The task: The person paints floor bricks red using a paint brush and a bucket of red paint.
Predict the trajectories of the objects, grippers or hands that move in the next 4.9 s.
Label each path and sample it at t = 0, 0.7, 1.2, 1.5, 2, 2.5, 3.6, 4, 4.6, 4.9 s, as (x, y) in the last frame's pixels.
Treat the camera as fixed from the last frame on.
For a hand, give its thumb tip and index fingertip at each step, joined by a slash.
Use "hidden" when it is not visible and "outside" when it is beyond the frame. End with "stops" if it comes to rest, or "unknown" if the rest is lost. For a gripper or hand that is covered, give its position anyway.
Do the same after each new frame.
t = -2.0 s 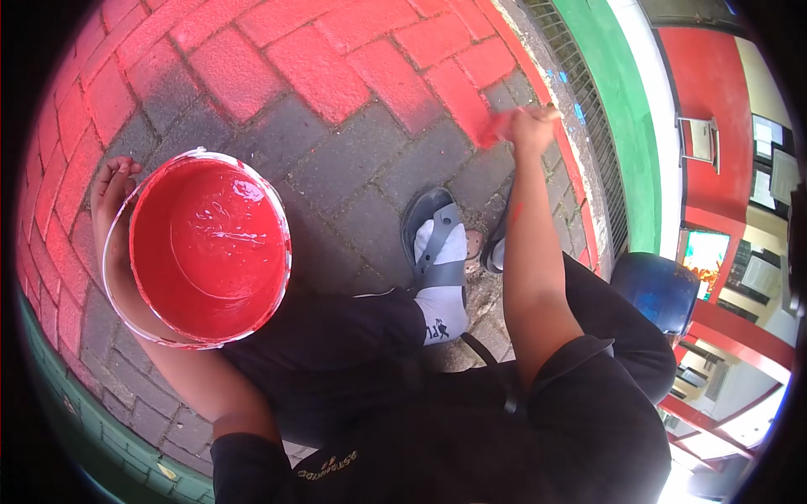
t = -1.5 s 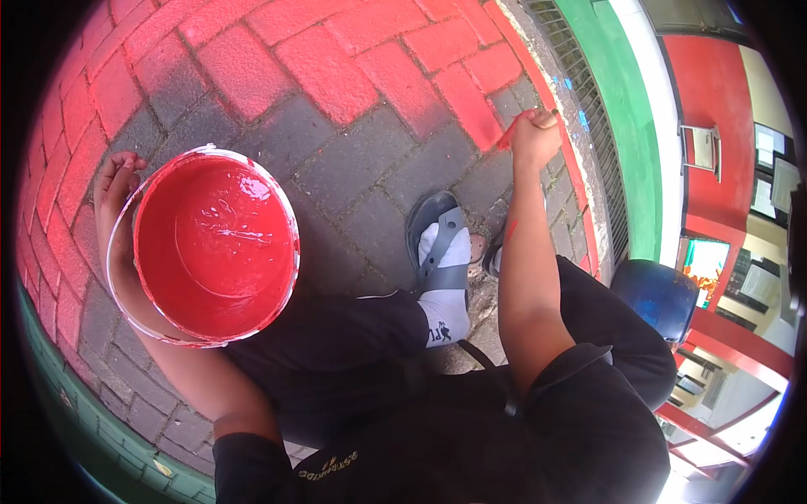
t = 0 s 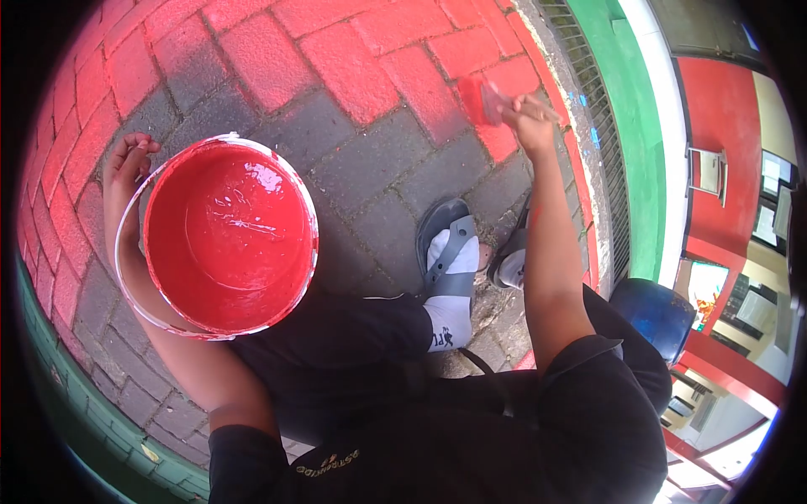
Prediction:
wooden-handled paint brush: (502, 106) (511, 136) (490, 95) (515, 109) (484, 110) (495, 90) (443, 64) (469, 42) (462, 28) (441, 85)
left hand: (143, 143)/(148, 139) (145, 146)/(150, 142) (156, 140)/(158, 136) (161, 136)/(164, 135) (153, 138)/(155, 137) stops
right hand: (501, 109)/(515, 115) (514, 133)/(528, 138) (492, 100)/(509, 103) (523, 113)/(539, 118) (483, 114)/(494, 119) (498, 92)/(504, 98) (449, 67)/(457, 75) (463, 33)/(472, 42) (454, 28)/(454, 36) (451, 75)/(467, 79)

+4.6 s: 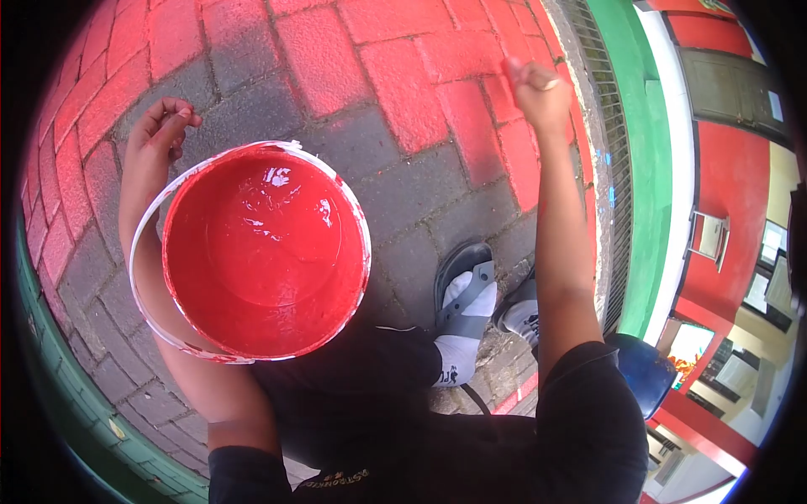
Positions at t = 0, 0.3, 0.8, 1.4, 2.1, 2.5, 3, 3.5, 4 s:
wooden-handled paint brush: (527, 77) (498, 132) (496, 181) (519, 187) (573, 230) (550, 164) (542, 121) (541, 170) (445, 251)
right hand: (519, 75)/(517, 83) (510, 124)/(525, 133) (503, 178)/(511, 188) (523, 185)/(538, 189) (583, 216)/(579, 220) (569, 158)/(568, 158) (551, 121)/(553, 126) (557, 167)/(560, 169) (489, 263)/(540, 289)

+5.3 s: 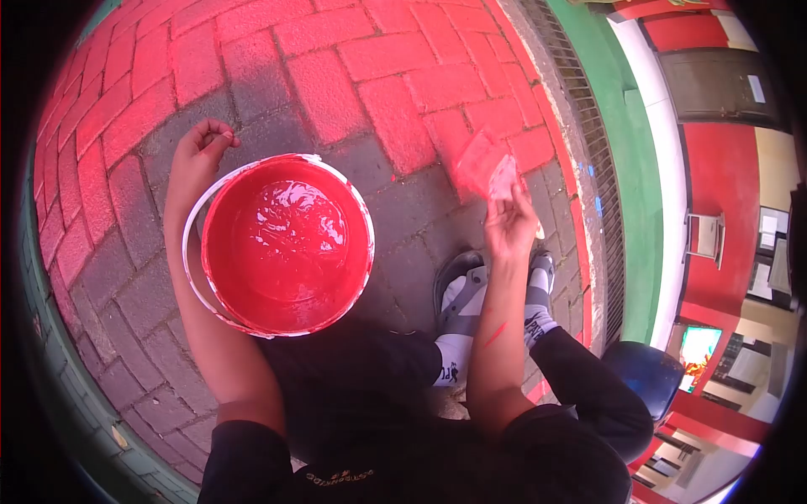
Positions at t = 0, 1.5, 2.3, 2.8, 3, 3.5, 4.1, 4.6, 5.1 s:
wooden-handled paint brush: (499, 179) (473, 122) (498, 166) (513, 209) (513, 192) (524, 192) (424, 88) (455, 151) (404, 87)
right hand: (518, 188)/(520, 189) (484, 109)/(491, 107) (504, 156)/(508, 158) (524, 202)/(529, 201) (527, 181)/(528, 179) (530, 184)/(537, 184) (430, 77)/(440, 85) (457, 134)/(459, 149) (414, 72)/(420, 71)

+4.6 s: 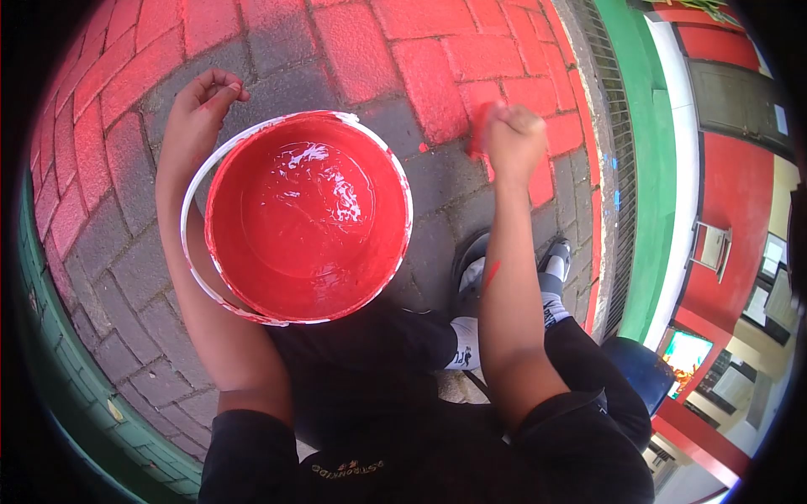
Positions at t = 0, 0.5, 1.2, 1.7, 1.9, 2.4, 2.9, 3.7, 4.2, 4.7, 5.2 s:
wooden-handled paint brush: (497, 127) (446, 51) (423, 42) (491, 134) (428, 132) (499, 110) (446, 52) (428, 13) (530, 165) (606, 262) (631, 262)
left hand: (234, 87)/(238, 88) (231, 86)/(236, 87) (236, 85)/(240, 87) (235, 80)/(239, 83) (232, 80)/(238, 82) (232, 82)/(238, 84) (229, 84)/(233, 86) (226, 83)/(232, 85) (203, 76)/(215, 96) (150, 160)/(157, 149) unknown
right hand: (502, 110)/(501, 125) (458, 37)/(464, 37) (433, 28)/(433, 31) (487, 136)/(494, 151) (427, 138)/(437, 152) (500, 102)/(498, 118) (462, 39)/(465, 36) outside (551, 166)/(550, 160) (618, 276)/(615, 263) (651, 262)/(651, 249)

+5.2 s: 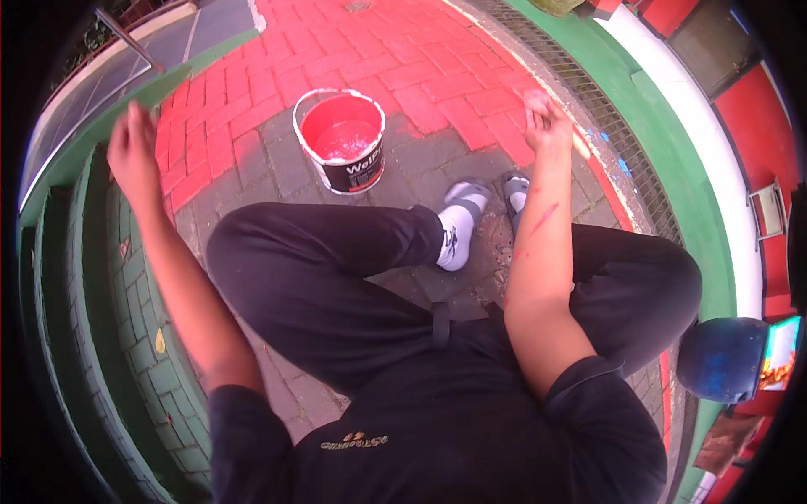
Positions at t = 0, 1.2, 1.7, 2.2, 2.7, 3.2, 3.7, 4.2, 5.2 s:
red paint bucket: (343, 142) (301, 124) (278, 131) (270, 148) (270, 144) (275, 145) stops
wooden-handled paint brush: (540, 111) (548, 184) (523, 166) (298, 93) (264, 117) (351, 104) (392, 112) (344, 124) (378, 114)
left hand: (137, 106)/(150, 116) (270, 80)/(271, 80) (245, 93)/(245, 95) (228, 129)/(228, 128) (221, 122)/(222, 124) (224, 120)/(227, 122) (227, 115)/(231, 119) stops
right hand: (549, 99)/(544, 94) (559, 190)/(554, 183) (538, 165)/(531, 162) (301, 86)/(302, 81) (261, 119)/(263, 117) (362, 90)/(357, 89) (391, 108)/(398, 107) (339, 130)/(343, 129) (375, 114)/(380, 116)

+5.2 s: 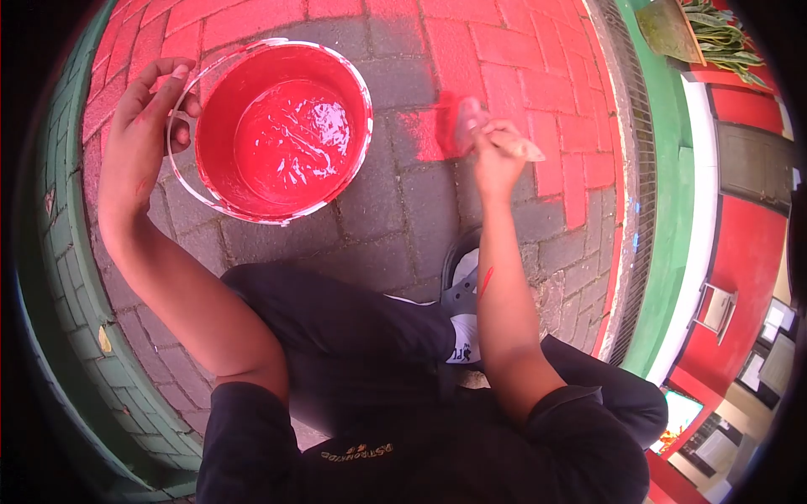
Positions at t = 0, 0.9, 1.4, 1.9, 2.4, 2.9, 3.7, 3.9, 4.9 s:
wooden-handled paint brush: (479, 129) (454, 153) (508, 113) (472, 130) (425, 140) (500, 138) (443, 136) (449, 130) (429, 162)
right hand: (473, 123)/(482, 134) (462, 165)/(473, 169) (489, 108)/(495, 118) (475, 121)/(494, 125) (427, 142)/(436, 151) (497, 134)/(499, 143) (438, 128)/(463, 129) (441, 129)/(462, 134) (434, 181)/(437, 180)

